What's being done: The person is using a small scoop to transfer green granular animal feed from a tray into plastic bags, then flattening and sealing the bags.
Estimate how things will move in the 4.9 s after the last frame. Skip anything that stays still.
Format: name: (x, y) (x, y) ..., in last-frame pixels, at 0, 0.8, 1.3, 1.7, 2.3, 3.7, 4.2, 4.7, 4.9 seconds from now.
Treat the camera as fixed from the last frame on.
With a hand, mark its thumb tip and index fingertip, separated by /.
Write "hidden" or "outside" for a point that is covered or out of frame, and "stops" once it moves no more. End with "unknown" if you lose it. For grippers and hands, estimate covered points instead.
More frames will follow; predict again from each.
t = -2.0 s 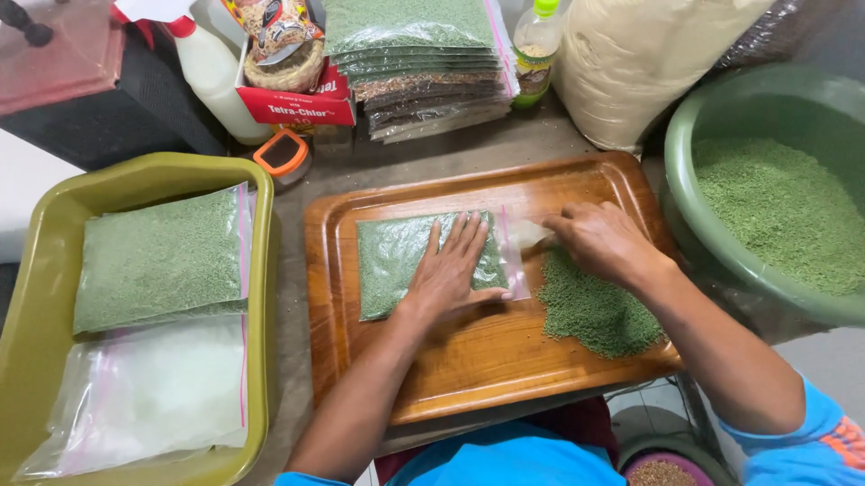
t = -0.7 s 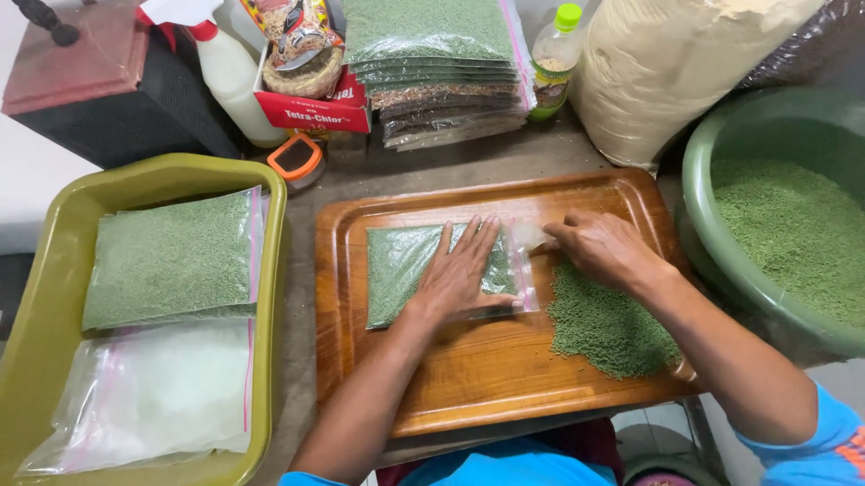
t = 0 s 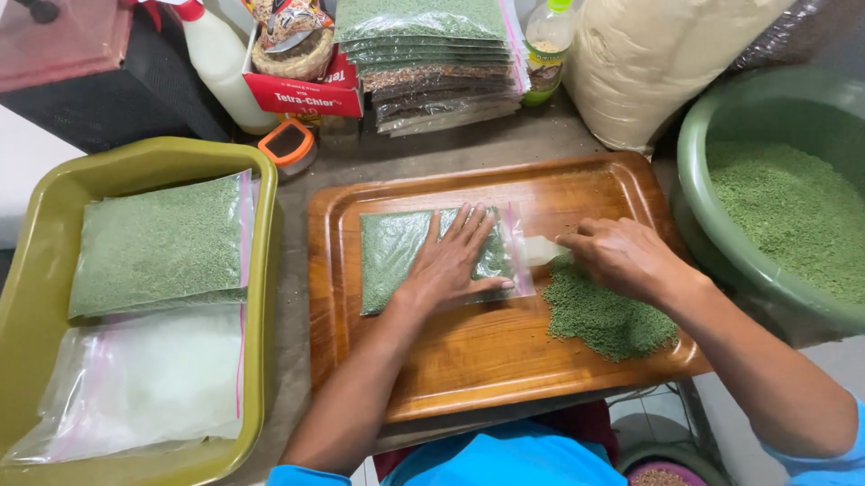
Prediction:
small translucent plastic scoop: (545, 250) (556, 252) (573, 243) (584, 251) (578, 261) (583, 246) (584, 242) stops
left hand: (511, 284)/(493, 215) (506, 287)/(486, 221) (507, 286)/(488, 217) (507, 287)/(488, 217) (506, 287)/(488, 217) (432, 219)/(404, 189) (424, 243)/(389, 209) (428, 240)/(392, 206) (486, 253)/(464, 210)
right hand: (576, 255)/(577, 257) (588, 260)/(595, 262) (605, 248)/(592, 232) (619, 253)/(610, 248) (614, 260)/(597, 250) (613, 257)/(607, 234) (618, 255)/(609, 239) (621, 256)/(611, 238) (613, 248)/(607, 233)

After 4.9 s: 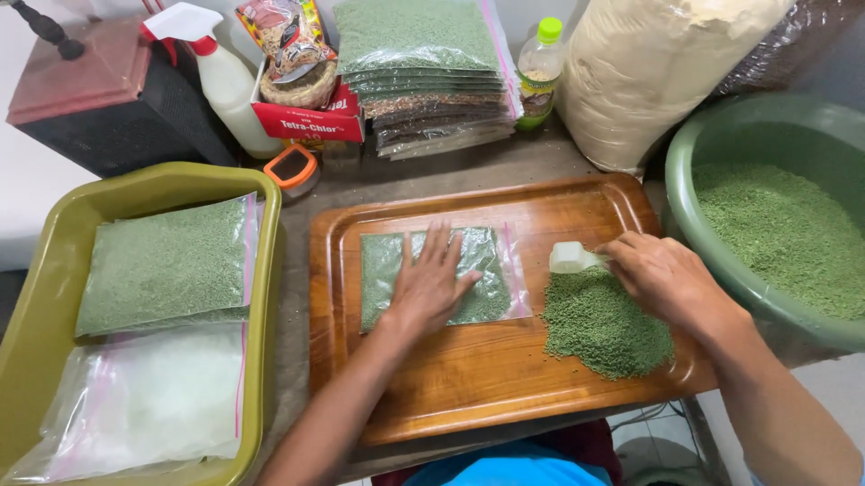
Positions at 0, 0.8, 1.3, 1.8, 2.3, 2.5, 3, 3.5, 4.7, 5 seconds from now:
small translucent plastic scoop: (577, 258) (532, 245) (536, 262) (532, 272) (540, 277) (532, 280) (537, 284) (535, 281) (559, 269) (565, 267)
left hand: (482, 271)/(461, 230) (481, 263)/(475, 234) (480, 262)/(475, 233) (481, 264)/(475, 234) (484, 264)/(475, 235) (499, 281)/(485, 242) (512, 314)/(489, 243) stops
right hand: (606, 266)/(601, 251) (562, 244)/(548, 237) (572, 259)/(549, 245) (565, 272)/(550, 266) (575, 282)/(567, 276) (566, 280)/(556, 279) (569, 286)/(567, 285) (565, 280)/(563, 285) (592, 270)/(579, 262) (601, 274)/(600, 273)

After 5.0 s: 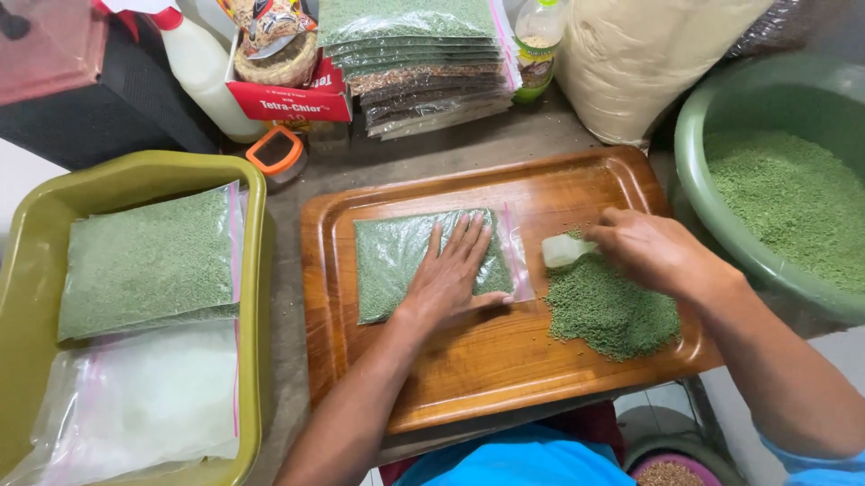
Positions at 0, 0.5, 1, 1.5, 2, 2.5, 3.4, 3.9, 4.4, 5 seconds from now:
small translucent plastic scoop: (569, 248) (548, 231) (526, 219) (521, 219) (521, 215) (522, 218) (535, 225) (542, 224) (543, 249) (542, 259)
left hand: (513, 301)/(490, 229) (496, 250)/(484, 214) (495, 249)/(485, 216) (494, 250)/(485, 217) (493, 250)/(485, 217) (493, 251)/(485, 218) (502, 264)/(490, 227) stops
right hand: (608, 254)/(606, 253) (573, 236)/(561, 226) (553, 223)/(540, 215) (550, 222)/(538, 217) (552, 222)/(540, 215) (549, 227)/(543, 217) (560, 232)/(552, 224) (567, 233)/(564, 227) (575, 252)/(570, 249) (569, 262)/(566, 258)

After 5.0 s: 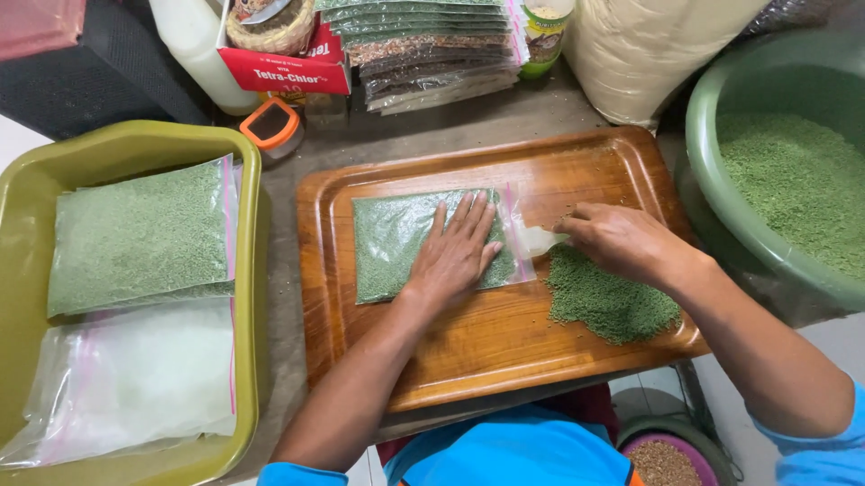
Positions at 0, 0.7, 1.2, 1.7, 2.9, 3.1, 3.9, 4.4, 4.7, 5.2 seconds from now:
small translucent plastic scoop: (545, 240) (536, 206) (597, 222) (602, 232) (565, 241) (549, 243) (541, 250) (542, 251) (540, 249) (545, 245)
left hand: (501, 244)/(493, 208) (501, 244)/(492, 207) (512, 253)/(490, 203) (478, 248)/(454, 201) (511, 293)/(492, 215) (514, 290)/(489, 220) stops
right hand: (571, 244)/(569, 240) (556, 215)/(555, 206) (632, 240)/(622, 224) (640, 250)/(630, 233) (600, 254)/(591, 234) (584, 250)/(582, 245) (578, 253)/(569, 253) (580, 249)/(570, 251) (573, 249)/(565, 250) (575, 248)/(574, 252)

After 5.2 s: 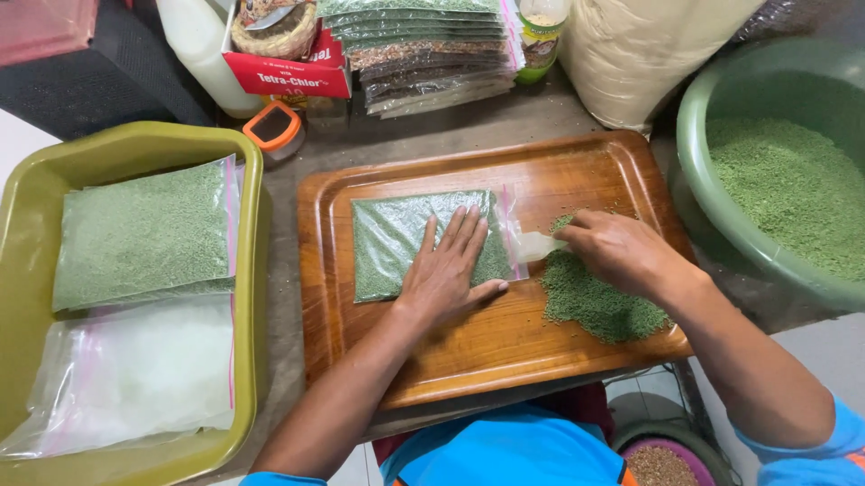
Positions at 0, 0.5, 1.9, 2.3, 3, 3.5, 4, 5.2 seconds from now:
small translucent plastic scoop: (541, 244) (546, 236) (566, 211) (572, 213) (570, 190) (568, 192) (577, 195) (577, 195)
left hand: (510, 285)/(485, 223) (511, 287)/(486, 223) (507, 247)/(497, 201) (516, 248)/(500, 199) (442, 230)/(413, 197) (426, 231)/(395, 200) (426, 233)/(400, 201) (499, 192)/(497, 187)
right hand: (570, 247)/(569, 251) (579, 243)/(581, 239) (595, 222)/(587, 207) (604, 225)/(597, 213) (600, 202)/(597, 199) (587, 198)/(590, 196) (474, 267)/(461, 244) (519, 193)/(513, 191)

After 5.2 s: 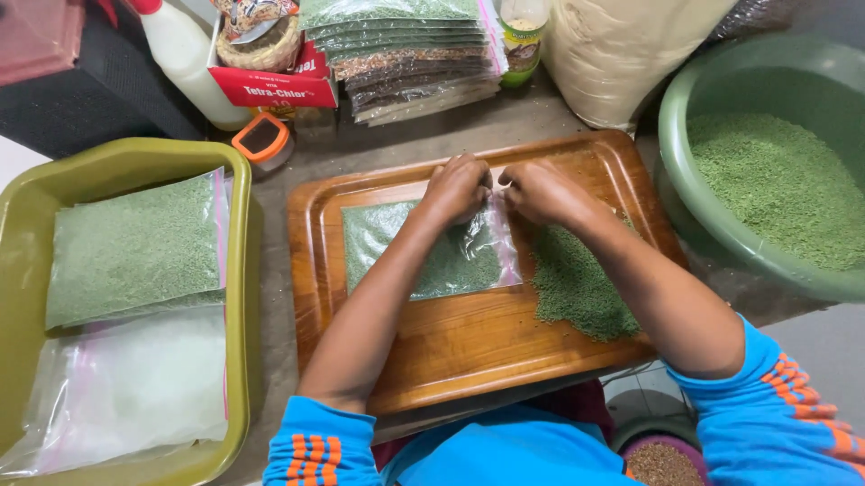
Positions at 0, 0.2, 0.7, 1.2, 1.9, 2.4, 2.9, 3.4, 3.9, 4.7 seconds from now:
zip bag of green feed: (430, 247) (429, 247) (425, 247) (426, 247) (424, 248) (425, 249) (434, 259) (451, 276) (460, 268) (463, 270)
left hand: (488, 196)/(485, 191) (482, 195)/(483, 191) (525, 281)/(499, 263) (523, 279)/(508, 277) (505, 287)/(500, 288) (491, 284)/(477, 282) (411, 253)/(381, 231) (469, 229)/(463, 199) (481, 375)/(482, 330) (443, 354)/(447, 355)
right hand: (506, 197)/(501, 195) (494, 197)/(490, 194) (495, 188)/(485, 178) (497, 189)/(488, 191) (517, 218)/(492, 199) (511, 234)/(504, 229) (529, 268)/(510, 257) (506, 340)/(500, 335) (512, 334)/(514, 335) (526, 338)/(517, 331)

